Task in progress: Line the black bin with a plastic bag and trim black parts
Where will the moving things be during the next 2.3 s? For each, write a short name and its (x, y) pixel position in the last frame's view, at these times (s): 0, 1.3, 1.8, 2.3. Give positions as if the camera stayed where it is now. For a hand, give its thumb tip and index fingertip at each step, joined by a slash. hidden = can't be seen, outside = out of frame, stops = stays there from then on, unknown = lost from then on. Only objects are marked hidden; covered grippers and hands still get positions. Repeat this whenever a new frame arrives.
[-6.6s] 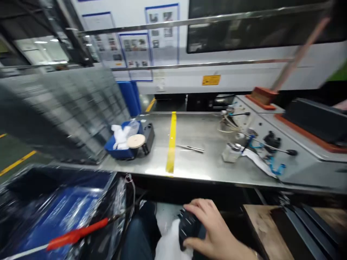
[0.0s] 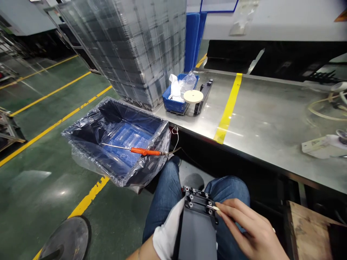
slim metal trimming knife: (215, 209) (210, 189) (206, 187) (214, 184)
right hand: (224, 215)/(216, 210) (220, 199)/(211, 188) (216, 198)/(206, 187) (220, 196)/(211, 186)

